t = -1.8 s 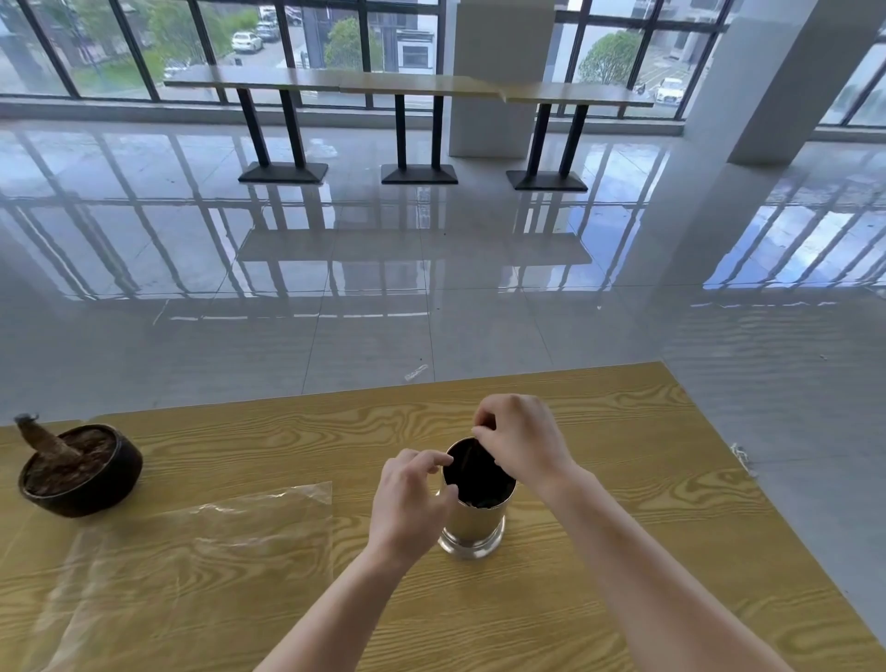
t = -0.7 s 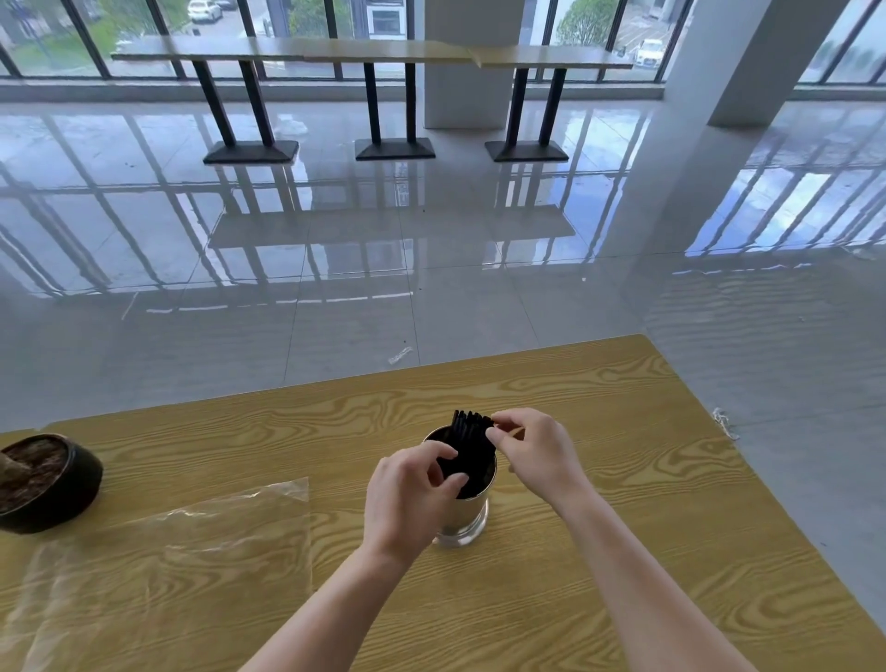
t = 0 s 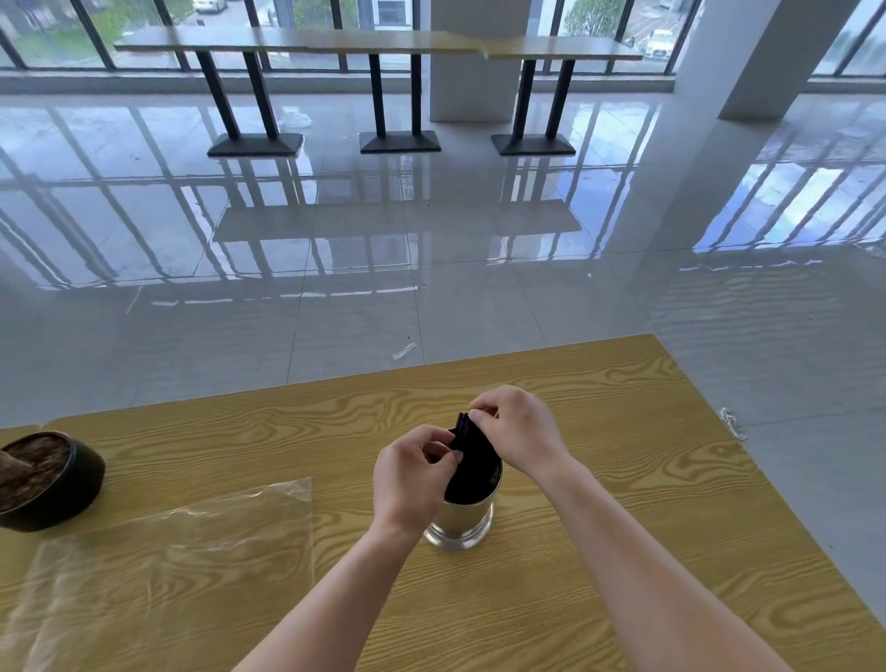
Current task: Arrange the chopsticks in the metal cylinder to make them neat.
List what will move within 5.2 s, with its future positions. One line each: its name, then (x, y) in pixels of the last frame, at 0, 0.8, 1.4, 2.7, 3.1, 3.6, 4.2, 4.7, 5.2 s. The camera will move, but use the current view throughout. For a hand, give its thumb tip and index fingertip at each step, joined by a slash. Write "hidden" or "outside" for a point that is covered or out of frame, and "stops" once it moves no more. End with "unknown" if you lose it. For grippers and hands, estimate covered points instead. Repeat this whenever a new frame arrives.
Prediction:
small bunch of black chopsticks: hidden (446, 407) (441, 406) (446, 400) (446, 402) (463, 399) (429, 348) (446, 380) (499, 424)
left hand: (459, 453)/(461, 443) (462, 384)/(462, 383) (452, 382)/(453, 382) (452, 377)/(452, 373) (457, 385)/(457, 380) (472, 385)/(476, 383) (422, 327)/(421, 317) (402, 378)/(408, 388) (471, 498)/(465, 468)
right hand: (473, 407)/(469, 406) (522, 404)/(516, 398) (466, 406)/(465, 417) (460, 430)/(457, 416) (466, 406)/(466, 403) (473, 367)/(473, 335) (504, 371)/(504, 353) (512, 370)/(515, 353) (513, 386)/(505, 389)

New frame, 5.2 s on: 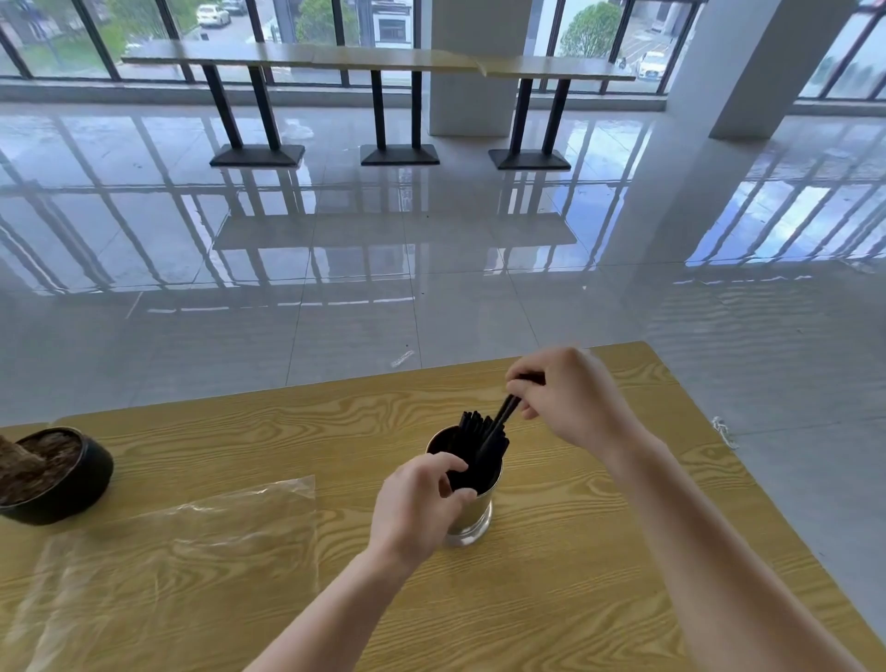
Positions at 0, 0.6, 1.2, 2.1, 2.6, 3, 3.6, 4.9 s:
large bundle of black chopsticks: (478, 438) (470, 447) (473, 437) (458, 435) (459, 438) (460, 438) (464, 441) (454, 438)
left hand: (474, 489)/(468, 461) (457, 433)/(460, 429) (451, 437)/(441, 416) (452, 435)/(437, 401) (446, 436)/(442, 400) (442, 423)/(446, 408) (437, 428)/(425, 400) (434, 443)/(441, 445)
right hand: (514, 382)/(507, 384) (471, 427)/(460, 422) (469, 439)/(483, 405) (449, 436)/(460, 399) (466, 442)/(471, 434) (465, 437)/(465, 393) (496, 425)/(491, 397) (454, 430)/(455, 421)

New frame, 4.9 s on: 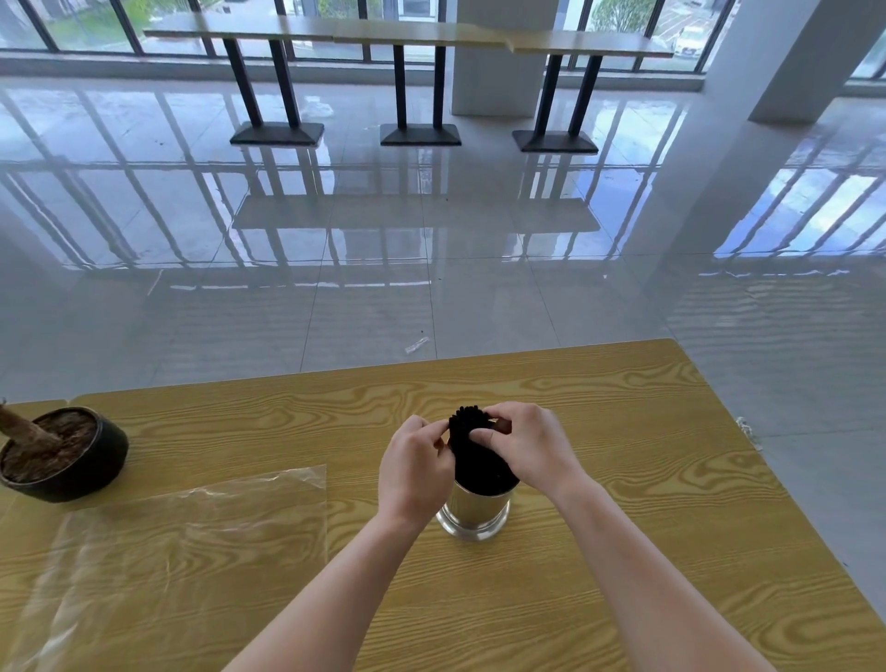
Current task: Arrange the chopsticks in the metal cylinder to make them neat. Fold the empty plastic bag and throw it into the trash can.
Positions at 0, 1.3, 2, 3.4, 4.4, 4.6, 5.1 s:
clear plastic bag: (187, 568) (187, 568) (187, 568) (214, 593) (142, 614) (148, 621) (135, 647)
left hand: (449, 442)/(456, 444) (455, 448)/(437, 412) (330, 481)/(305, 435) outside outside outside outside
right hand: (470, 430)/(471, 420) (507, 437)/(500, 417) (410, 468)/(404, 439) (305, 589)/(310, 588) outside outside (192, 651)/(196, 637)

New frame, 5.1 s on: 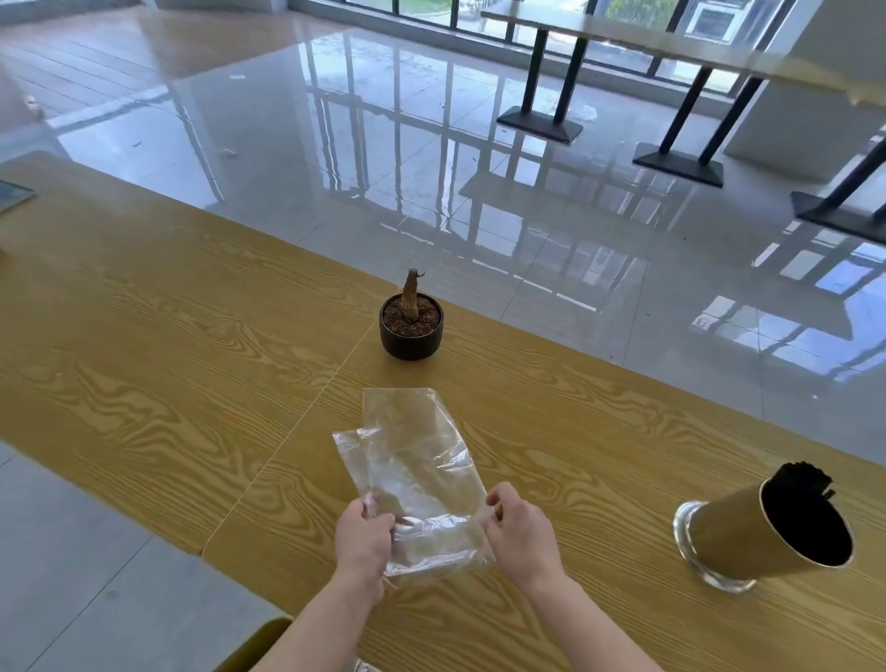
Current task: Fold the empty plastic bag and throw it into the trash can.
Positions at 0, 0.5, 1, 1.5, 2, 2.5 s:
clear plastic bag: (417, 484) (377, 470) (212, 616) outside outside outside
left hand: (386, 523)/(385, 500) (341, 522)/(349, 496) outside outside outside outside
right hand: (489, 514)/(489, 506) (463, 498)/(448, 486) (328, 607)/(330, 612) outside outside outside

